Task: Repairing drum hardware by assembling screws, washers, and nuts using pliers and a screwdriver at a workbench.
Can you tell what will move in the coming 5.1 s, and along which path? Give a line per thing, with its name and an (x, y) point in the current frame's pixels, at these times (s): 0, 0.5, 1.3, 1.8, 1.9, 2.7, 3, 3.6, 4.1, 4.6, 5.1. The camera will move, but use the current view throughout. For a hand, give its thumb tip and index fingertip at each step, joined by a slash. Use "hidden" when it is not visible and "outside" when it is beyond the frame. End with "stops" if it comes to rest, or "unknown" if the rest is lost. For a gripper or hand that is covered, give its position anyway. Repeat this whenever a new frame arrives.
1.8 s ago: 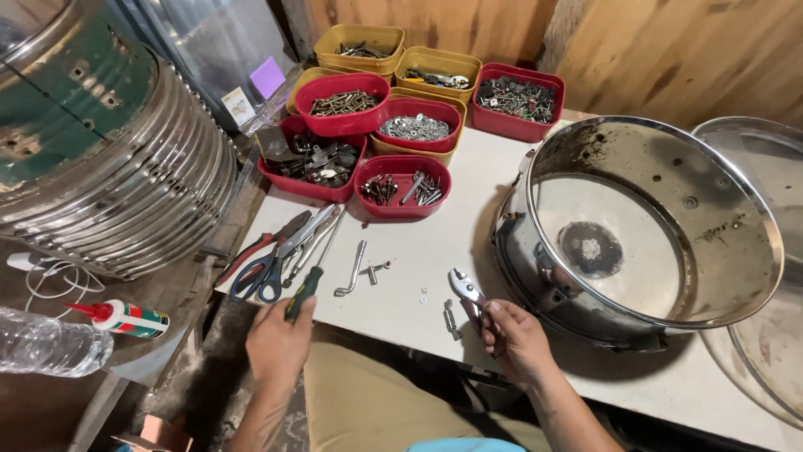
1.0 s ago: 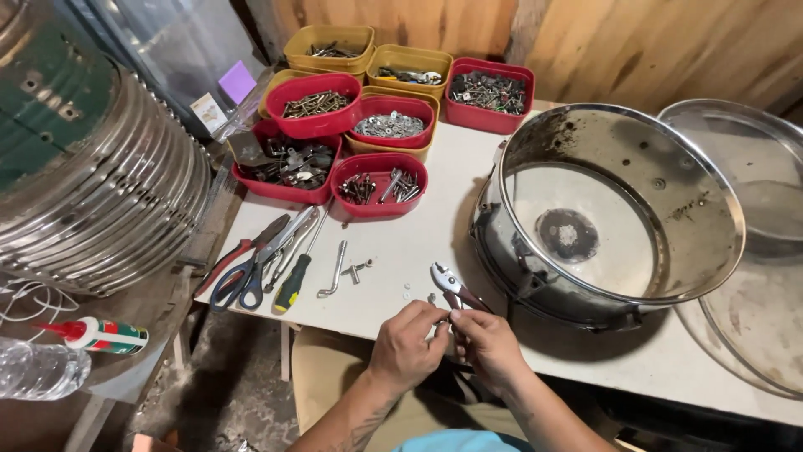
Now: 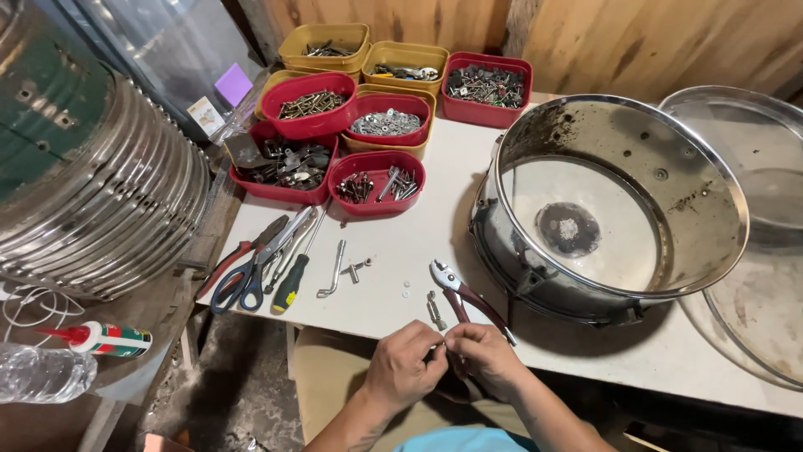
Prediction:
small metal screw: (438, 345) (439, 347) (437, 345) (437, 346) (435, 346) (430, 339) (427, 313) (417, 274) (417, 278) stops
left hand: (441, 345)/(445, 340) (438, 350)/(442, 344) (437, 349)/(436, 346) (437, 349)/(438, 346) (437, 348)/(438, 345) (427, 342)/(420, 350) (420, 309)/(414, 324) (411, 273)/(412, 291) (411, 276)/(415, 291) (410, 288)/(410, 285) (406, 280)/(411, 290)
right hand: (446, 343)/(448, 347) (445, 339)/(446, 344) (441, 340)/(445, 352) (441, 341)/(444, 346) (442, 344)/(445, 344) (433, 339)/(433, 350) (428, 310)/(426, 320) (420, 275)/(419, 277) (419, 281)/(416, 280) (417, 283)/(419, 291) (417, 289)/(415, 283)

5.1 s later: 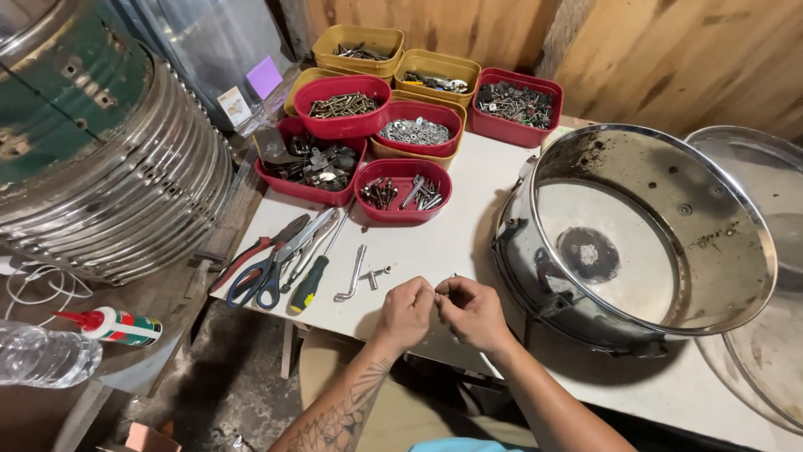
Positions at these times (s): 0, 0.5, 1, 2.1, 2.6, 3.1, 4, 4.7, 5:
small metal drum bracket: (456, 325) (456, 325) (456, 325) (456, 325) (456, 325) (456, 325) (456, 325) (457, 322) (467, 313)
small metal screw: (435, 293) (424, 293) (420, 291) (424, 297) (424, 293) (420, 300) hidden hidden hidden
left hand: (428, 292)/(432, 303) (415, 291)/(423, 302) (412, 290)/(418, 300) (418, 291)/(424, 300) (419, 286)/(424, 297) (413, 292)/(420, 303) (418, 310)/(416, 302) (454, 336)/(447, 320) (463, 321)/(460, 320)
right hand: (437, 302)/(436, 295) (427, 295)/(424, 295) (423, 289)/(422, 300) (425, 297)/(422, 290) (428, 288)/(426, 295) (440, 300)/(441, 292) (468, 331)/(470, 318) (464, 336)/(466, 332) (466, 329)/(472, 322)

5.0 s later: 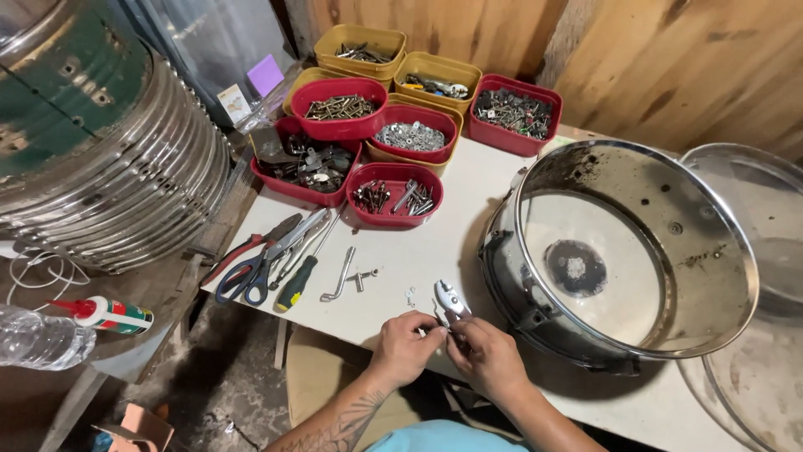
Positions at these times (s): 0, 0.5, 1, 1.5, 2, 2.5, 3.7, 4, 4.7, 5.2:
small metal drum bracket: (444, 323) (449, 308) (455, 304) (451, 303) (453, 304) (453, 302) (452, 302) (452, 308) stops
left hand: (444, 329)/(443, 328) (452, 319)/(451, 320) (455, 310)/(455, 311) (447, 312)/(447, 317) (442, 310)/(442, 319) (443, 307)/(442, 314) (438, 305)/(440, 303) (444, 318)/(445, 316) (423, 312)/(427, 324) (444, 326)/(443, 325)
right hand: (447, 336)/(453, 330) (461, 327)/(461, 313) (465, 320)/(466, 309) (458, 322)/(458, 312) (452, 321)/(454, 308) (455, 318)/(455, 308) (456, 318)/(456, 307) (457, 327)/(459, 311) (455, 319)/(452, 313) (451, 321)/(451, 317)

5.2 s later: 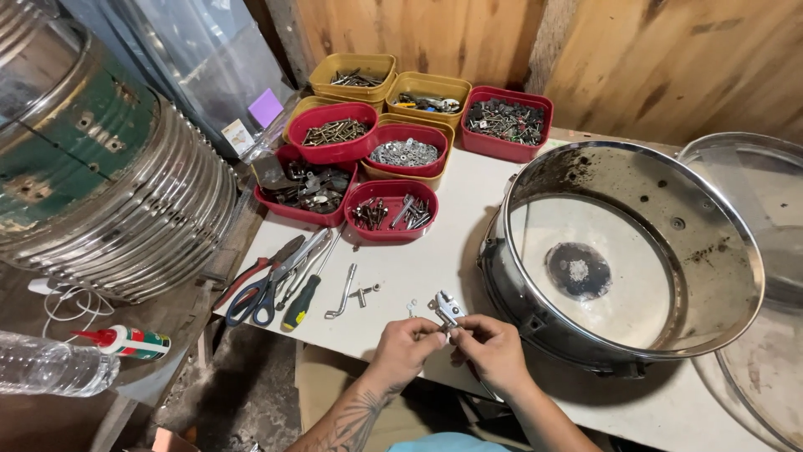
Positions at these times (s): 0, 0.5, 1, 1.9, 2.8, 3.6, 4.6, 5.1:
small metal drum bracket: (447, 320) (446, 321) (445, 324) (444, 333) (444, 324) (442, 327) (427, 319) (423, 318)
left hand: (445, 337)/(445, 336) (434, 322)/(435, 328) (434, 315)/(440, 322) (437, 317)/(434, 326) (438, 321)/(434, 331) (439, 331)/(439, 336) (427, 329)/(422, 333) (423, 329)/(418, 334)

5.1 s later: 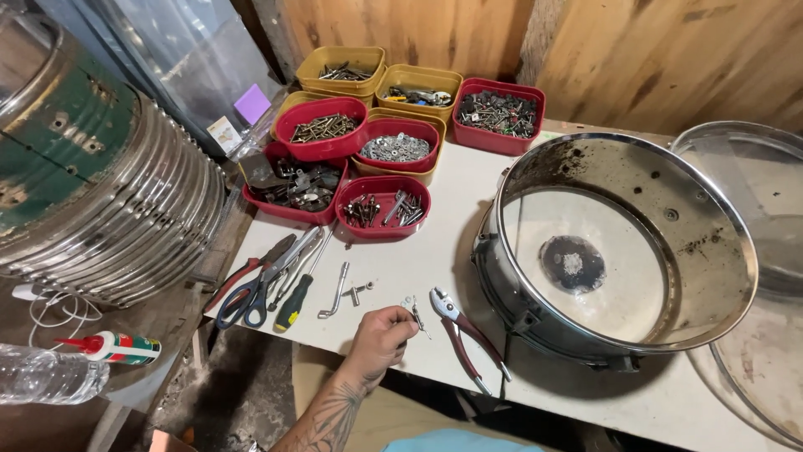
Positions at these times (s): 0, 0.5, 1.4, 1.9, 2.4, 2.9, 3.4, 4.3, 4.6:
small metal drum bracket: (417, 316) (415, 316) (405, 319) (419, 338) (425, 333) (421, 337) (432, 337) (440, 363) (442, 371)
left hand: (417, 328)/(413, 333) (415, 328)/(410, 334) (403, 326)/(401, 332) (417, 341)/(417, 347) (427, 345)/(427, 344) (423, 345)/(425, 331) (426, 342)/(428, 340) (434, 367)/(436, 363) (440, 373)/(442, 369)

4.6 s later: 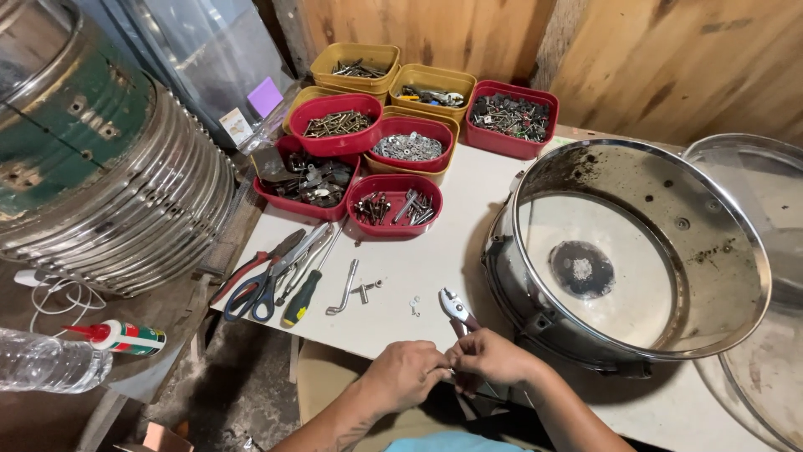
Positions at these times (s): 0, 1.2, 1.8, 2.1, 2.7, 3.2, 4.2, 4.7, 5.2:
small metal drum bracket: (450, 370) (438, 333) (438, 333) (438, 333) (430, 330) (431, 327) (433, 332) (445, 310) (454, 315)
left hand: (448, 372)/(449, 368) (408, 321)/(418, 312) (418, 330)/(417, 316) (424, 321)/(428, 309) (400, 327)/(408, 317) (408, 327)/(412, 320) (425, 331)/(429, 315) (417, 307)/(419, 299) (403, 373)/(402, 356)
right hand: (449, 362)/(455, 370) (474, 335)/(486, 350) (431, 321)/(432, 333) (431, 316)/(431, 327) (433, 344)/(438, 330) (444, 341)/(442, 326) (432, 335)/(434, 327) (447, 318)/(452, 304) (460, 322)/(462, 311)

